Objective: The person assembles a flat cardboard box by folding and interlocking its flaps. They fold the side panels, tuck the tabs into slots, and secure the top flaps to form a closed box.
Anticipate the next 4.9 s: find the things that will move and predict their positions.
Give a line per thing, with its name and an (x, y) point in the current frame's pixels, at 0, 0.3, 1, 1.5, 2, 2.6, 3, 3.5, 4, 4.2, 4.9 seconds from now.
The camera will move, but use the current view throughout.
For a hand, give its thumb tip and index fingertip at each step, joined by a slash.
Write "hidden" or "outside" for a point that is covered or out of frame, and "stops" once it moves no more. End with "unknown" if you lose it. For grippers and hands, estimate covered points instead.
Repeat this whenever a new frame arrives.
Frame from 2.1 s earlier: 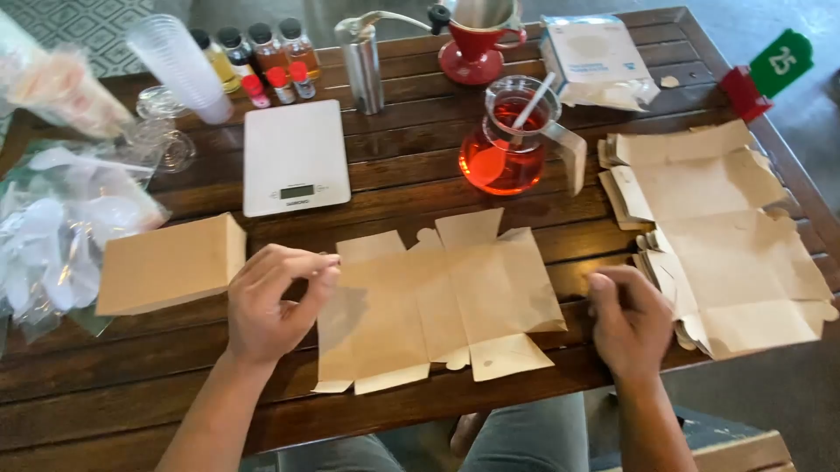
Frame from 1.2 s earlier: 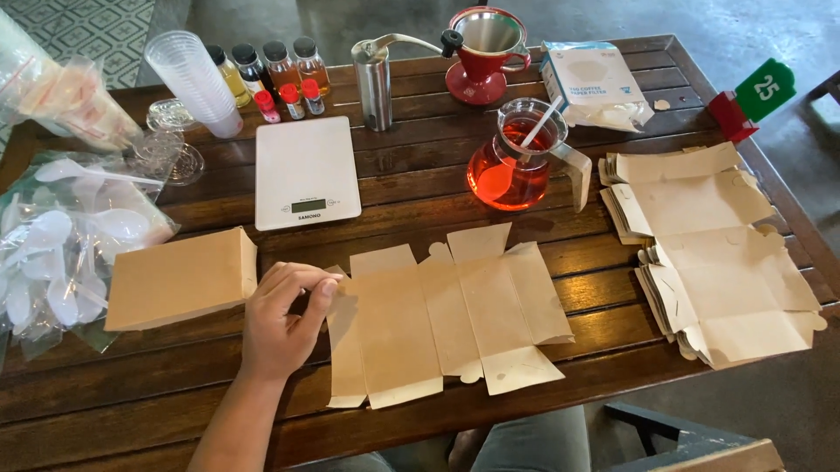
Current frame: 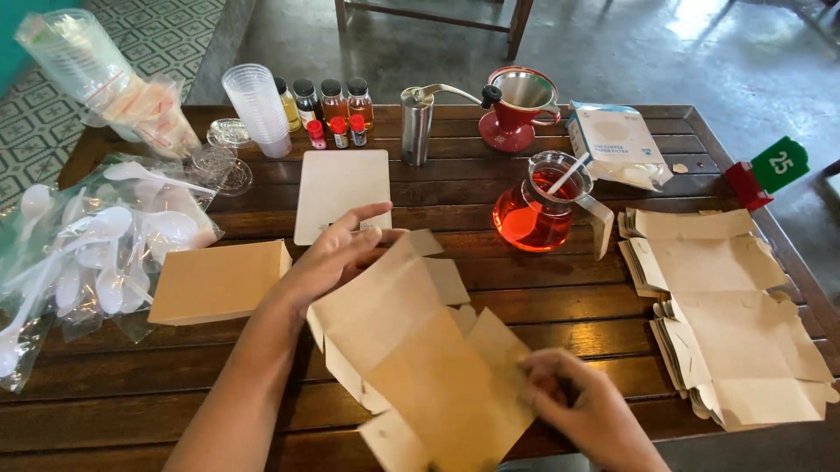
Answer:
brown cardboard box blank: (420, 354) (414, 346) (419, 306) (419, 303) (418, 306) (419, 300) (422, 300) (430, 297) (417, 316) (420, 318) (412, 319)
left hand: (373, 230)/(389, 208) (345, 202)/(417, 213) (368, 226)/(398, 212) (369, 235)/(386, 239) (376, 230)/(392, 229) (362, 238)/(387, 231) (357, 236)/(384, 207) (448, 263)/(450, 267) (456, 260)/(446, 250) (453, 251)/(452, 249) (441, 254)/(439, 255)
right hand: (525, 399)/(525, 373) (514, 314)/(529, 293) (479, 247)/(476, 240) (485, 239)/(457, 238) (465, 243)/(460, 237) (459, 247)/(462, 223) (462, 255)/(480, 211) (454, 256)/(468, 222) (455, 259)/(454, 238) (451, 263)/(454, 240) (459, 256)/(451, 246)

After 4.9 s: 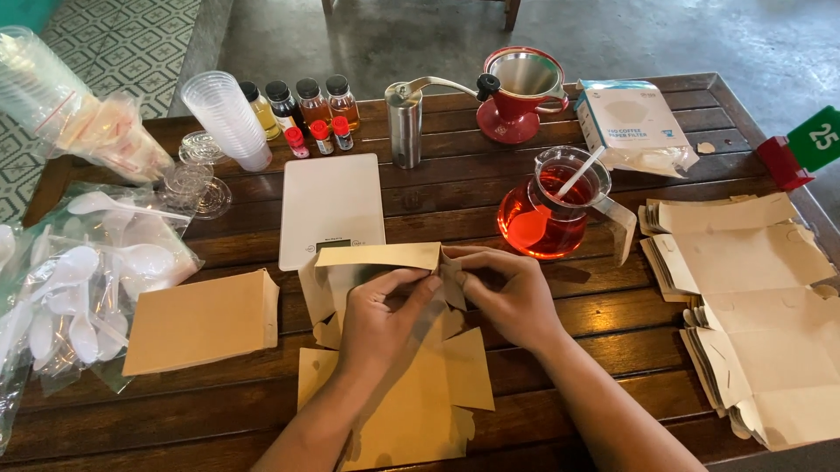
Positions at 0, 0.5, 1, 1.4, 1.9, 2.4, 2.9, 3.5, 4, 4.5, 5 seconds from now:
brown cardboard box blank: (407, 357) (407, 357) (408, 356) (407, 357) (407, 358) (407, 358) (408, 358) (406, 357) (410, 356) (417, 351) (444, 340)
left hand: (437, 277)/(435, 276) (443, 281)/(440, 275) (444, 283)/(439, 277) (440, 284)/(441, 281) (437, 279)/(443, 278) (439, 281)/(443, 279) (438, 283)/(439, 279) (442, 283)/(439, 278) (437, 277)/(437, 278) (440, 296)/(448, 276) (356, 302)/(339, 273)
right hand: (458, 276)/(448, 265) (449, 280)/(447, 271) (448, 273)/(450, 270) (449, 273)/(448, 272) (448, 275)/(447, 273) (446, 274)/(440, 275) (447, 282)/(448, 276) (447, 282)/(447, 274) (442, 289)/(450, 274) (454, 274)/(463, 235) (500, 254)/(499, 217)

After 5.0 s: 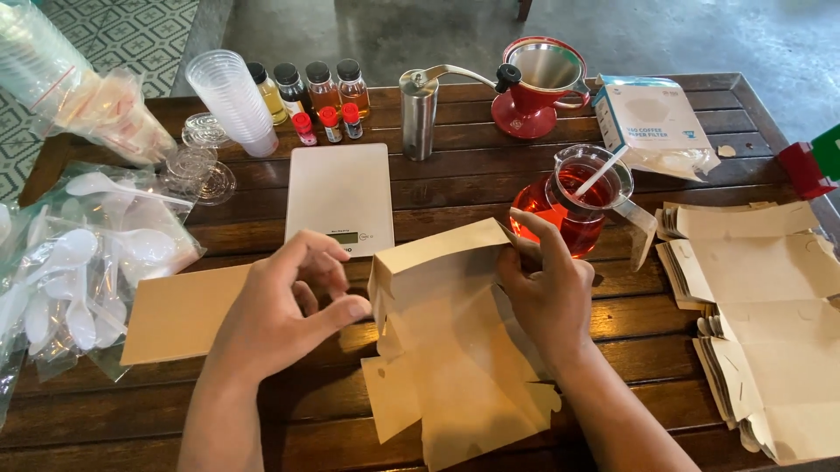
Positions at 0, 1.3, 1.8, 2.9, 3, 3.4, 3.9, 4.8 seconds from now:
brown cardboard box blank: (453, 341) (435, 346) (435, 346) (439, 344) (439, 344) (438, 343) (440, 346) (440, 350)
left hand: (366, 301)/(349, 270) (362, 295)/(351, 223) (374, 289)/(353, 216) (383, 287)/(366, 234) (382, 289)/(368, 234) (377, 302)/(358, 209) (401, 306)/(406, 255) (391, 293)/(404, 260)
right hand: (514, 255)/(515, 217) (405, 288)/(406, 280) (404, 285)/(404, 280) (412, 286)/(406, 282) (405, 287)/(405, 284) (399, 284)/(405, 283) (412, 286)/(413, 287) (409, 291)/(412, 294)

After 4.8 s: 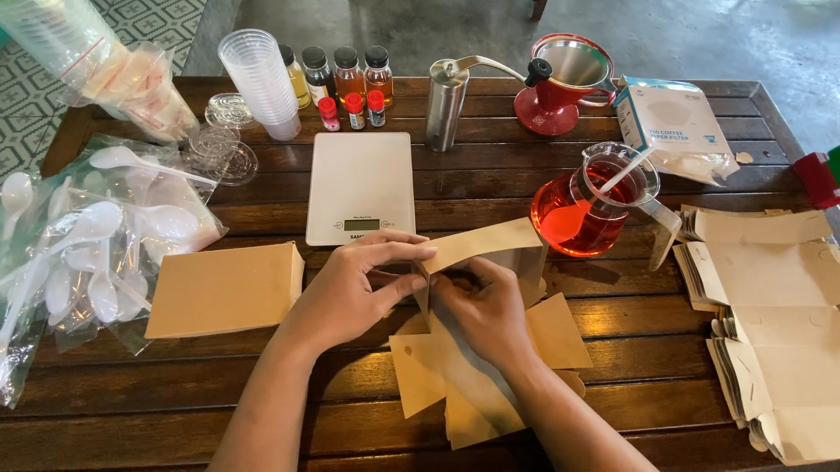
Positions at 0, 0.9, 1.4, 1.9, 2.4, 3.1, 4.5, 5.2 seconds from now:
brown cardboard box blank: (465, 338) (467, 326) (455, 329) (458, 322) (459, 330) stops
left hand: (420, 280)/(434, 248) (409, 273)/(421, 212) (406, 258)/(380, 199) (402, 268)/(389, 194) (404, 274)/(394, 197) (404, 263)/(402, 193) (416, 263)/(392, 190) (411, 275)/(390, 189)
right hand: (433, 280)/(435, 283) (503, 278)/(535, 232) (516, 274)/(525, 216) (516, 260)/(523, 217) (517, 258)/(526, 209) (522, 260)/(523, 210) (523, 271)/(523, 211) (520, 270)/(524, 211)

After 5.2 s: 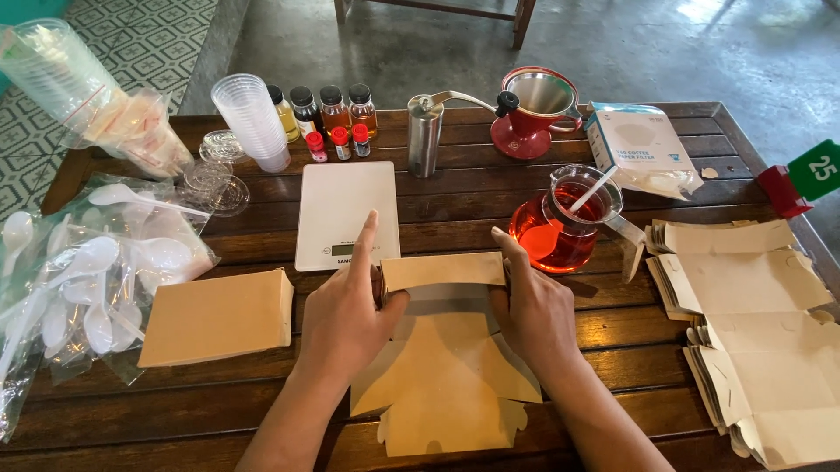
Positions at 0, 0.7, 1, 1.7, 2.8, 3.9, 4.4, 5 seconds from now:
left hand: (394, 294)/(372, 215) (393, 290)/(372, 215) (391, 291)/(369, 215) (402, 293)/(371, 217) (399, 332)/(360, 284) (407, 402)/(393, 351) (419, 392)/(367, 314) (422, 394)/(380, 326)
right hand: (500, 286)/(499, 231) (503, 289)/(495, 233) (499, 294)/(498, 231) (491, 282)/(498, 231) (495, 270)/(502, 261) (518, 377)/(514, 356) (511, 372)/(518, 302) (509, 380)/(522, 307)

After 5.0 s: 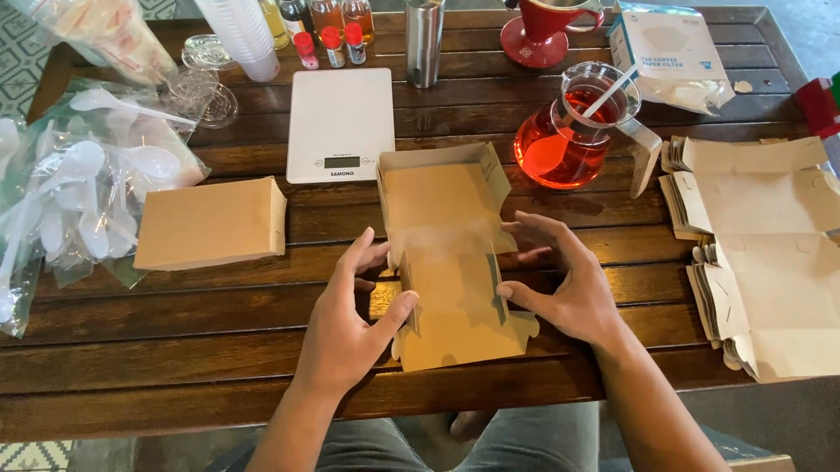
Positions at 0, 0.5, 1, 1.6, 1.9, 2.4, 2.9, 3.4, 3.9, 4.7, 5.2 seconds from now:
left hand: (410, 297)/(369, 233) (411, 299)/(391, 257) (404, 298)/(389, 255) (409, 299)/(393, 255) (502, 291)/(474, 244) (500, 271)/(446, 230) (490, 281)/(440, 227) (483, 277)/(439, 225) (491, 282)/(436, 225) (491, 292)/(430, 226) (503, 287)/(437, 222)
right hand: (499, 287)/(518, 216) (502, 287)/(513, 237) (499, 289)/(514, 219) (505, 285)/(517, 218) (505, 286)/(531, 238) (524, 274)/(507, 256) (510, 265)/(505, 253) (505, 262)/(505, 249) (505, 259)/(509, 242) stops

